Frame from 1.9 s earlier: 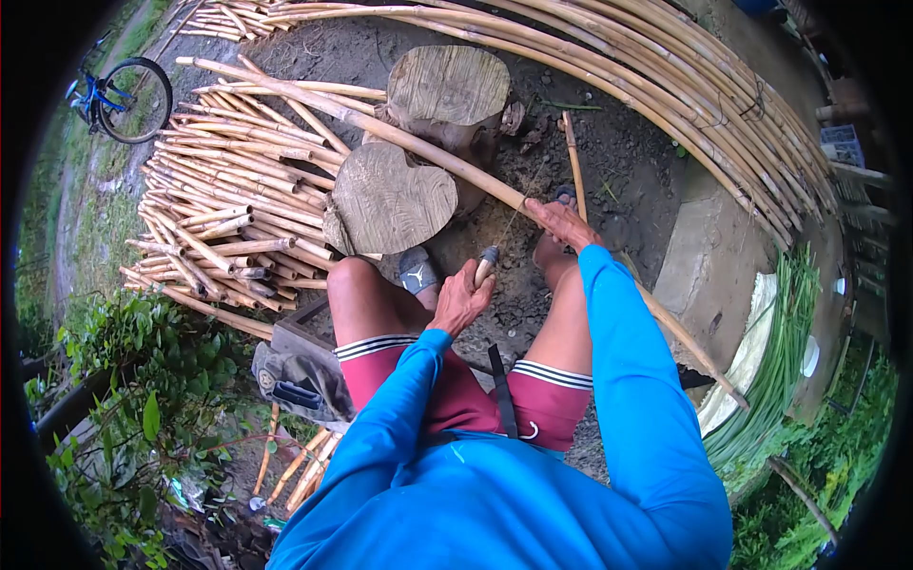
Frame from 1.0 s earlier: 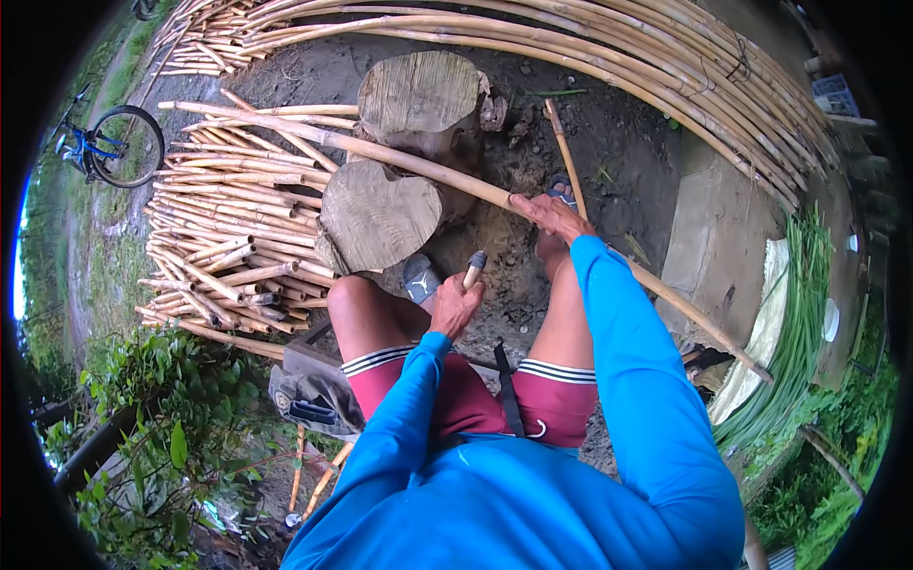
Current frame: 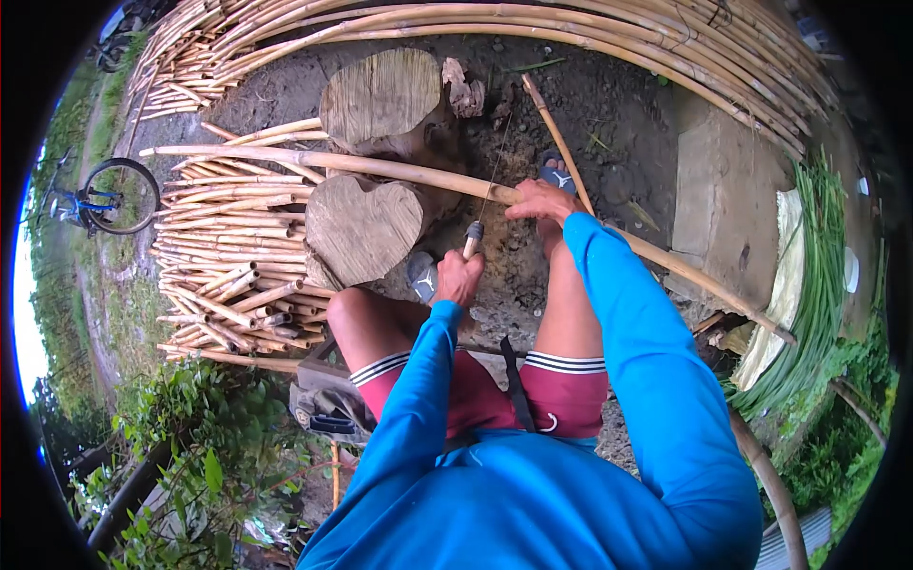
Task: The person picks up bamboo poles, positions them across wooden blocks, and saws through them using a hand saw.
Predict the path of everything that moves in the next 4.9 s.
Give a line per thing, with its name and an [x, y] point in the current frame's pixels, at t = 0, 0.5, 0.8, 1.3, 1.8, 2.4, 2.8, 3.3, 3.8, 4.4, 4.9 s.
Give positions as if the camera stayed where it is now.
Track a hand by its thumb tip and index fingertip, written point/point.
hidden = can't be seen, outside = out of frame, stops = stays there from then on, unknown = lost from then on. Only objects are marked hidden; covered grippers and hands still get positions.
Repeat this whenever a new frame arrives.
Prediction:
long bamboo pole: [482, 188] [481, 189] [497, 191] [497, 202] [502, 194] [510, 198] [506, 195] stops
hand saw with wooden handle: [482, 211] [463, 260] [470, 229] [467, 239] [497, 237] [483, 282] [481, 267] [478, 284] [500, 221] [476, 281] [488, 244]
left hand: [481, 253]/[466, 258] [464, 302]/[447, 308] [468, 274]/[458, 285] [468, 291]/[461, 303] [492, 285]/[483, 297] [480, 325]/[473, 330] [477, 313]/[471, 319] [474, 328]/[469, 330] [497, 268]/[488, 286] [472, 318]/[465, 322] [488, 290]/[478, 305]
right hand: [508, 214]/[526, 206] [520, 215]/[530, 211] [526, 209]/[533, 205] [523, 227]/[535, 229] [545, 220]/[557, 213] [545, 216]/[556, 207] [544, 211]/[553, 207] stops

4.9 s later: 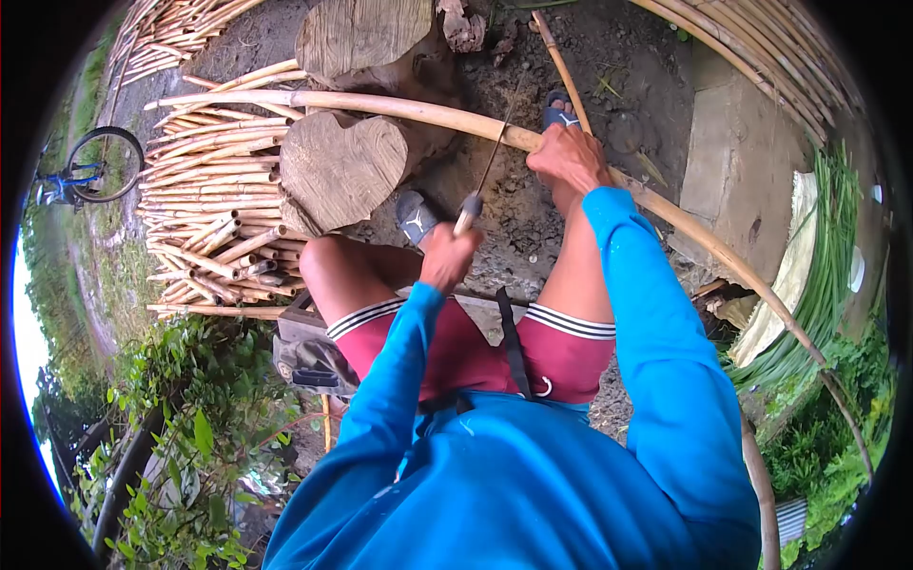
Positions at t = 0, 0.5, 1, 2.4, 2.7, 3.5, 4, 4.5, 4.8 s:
hand saw with wooden handle: [481, 185] [497, 147] [477, 197] [467, 214] [472, 205] [482, 163] [473, 191] [478, 177] [470, 221]
left hand: [478, 236]/[467, 252] [487, 217]/[477, 226] [474, 242]/[466, 255] [464, 262]/[462, 270] [470, 249]/[463, 259] [481, 218]/[472, 224] [469, 245]/[467, 237] [474, 235]/[468, 240] [466, 269]/[459, 277]

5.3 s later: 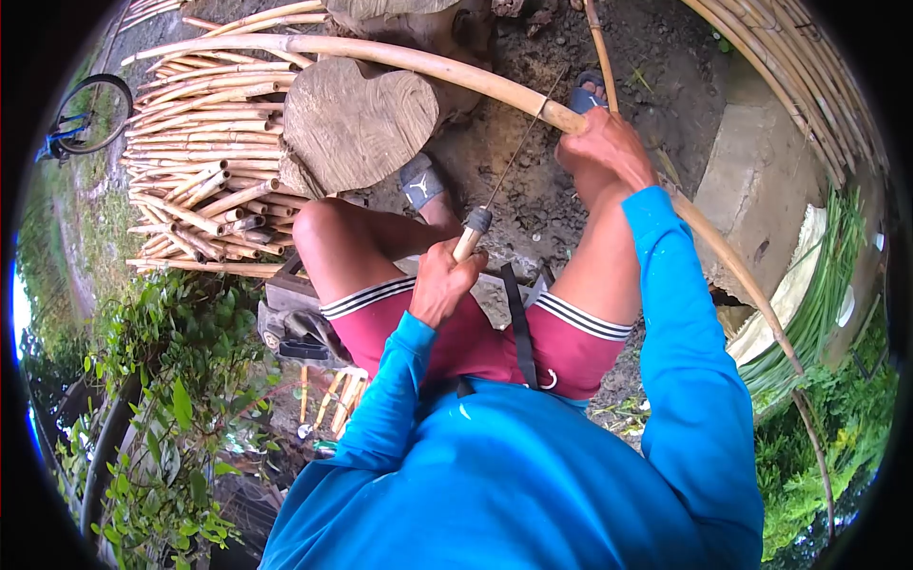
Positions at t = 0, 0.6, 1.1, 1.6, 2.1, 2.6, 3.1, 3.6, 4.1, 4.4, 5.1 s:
long bamboo pole: [528, 101] [531, 103] [530, 102] [530, 103] [530, 102] [528, 98] [534, 103] [527, 98] [507, 91] [507, 93] [518, 95]
hand saw with wooden handle: [491, 199] [525, 132] [527, 129] [528, 128] [494, 183] [512, 147] [485, 208] [511, 134] [466, 144] [489, 149] [509, 129]
left hand: [482, 257]/[470, 263] [518, 186]/[504, 190] [517, 187]/[502, 195] [516, 187]/[500, 196] [483, 247]/[470, 252] [502, 201]/[488, 209] [477, 265]/[469, 264] [505, 182]/[491, 194] [463, 211]/[453, 212] [482, 212]/[468, 212] [502, 182]/[489, 195]
right hand: [570, 143]/[584, 136] [573, 136]/[587, 128] [571, 138]/[587, 135] [569, 142]/[586, 137] [572, 142]/[584, 137] [569, 133]/[578, 127] [577, 141]/[587, 138] [565, 126]/[576, 121] [556, 128]/[573, 118] [554, 130]/[570, 123] [560, 138]/[574, 135]

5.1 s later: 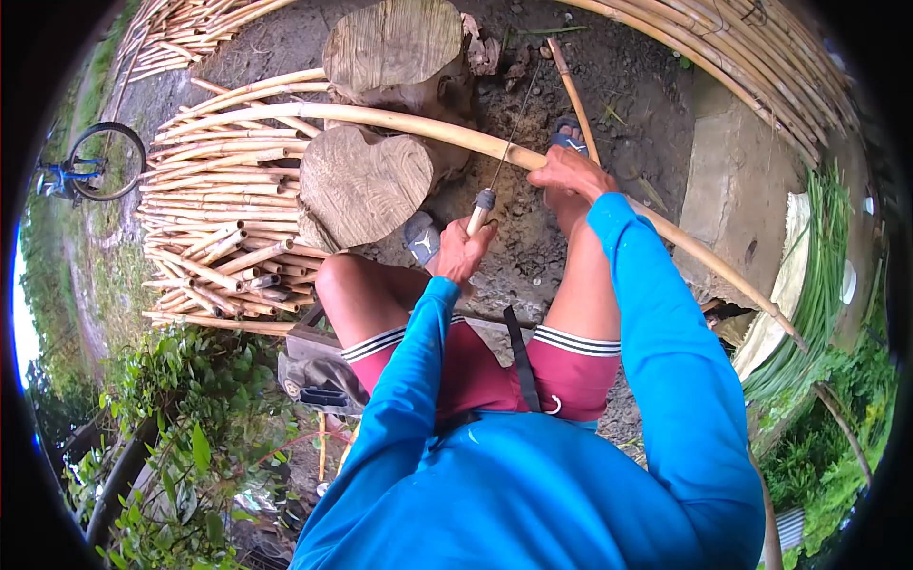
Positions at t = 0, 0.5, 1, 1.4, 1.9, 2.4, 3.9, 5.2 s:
hand saw with wooden handle: [495, 180] [472, 233] [471, 243] [469, 248] [498, 172] [481, 216] [483, 215] [423, 214]
left hand: [494, 227]/[484, 241] [470, 280]/[463, 287] [470, 283]/[466, 285] [467, 294]/[467, 294] [491, 219]/[479, 236] [477, 267]/[473, 261] [479, 268]/[472, 276] [438, 268]/[434, 279]
right hand: [539, 181]/[552, 177] [538, 180]/[550, 175] [544, 177]/[551, 170] [546, 181]/[551, 176] [544, 177]/[551, 168] [549, 179]/[554, 173] [546, 185]/[560, 188] [580, 207]/[587, 198]

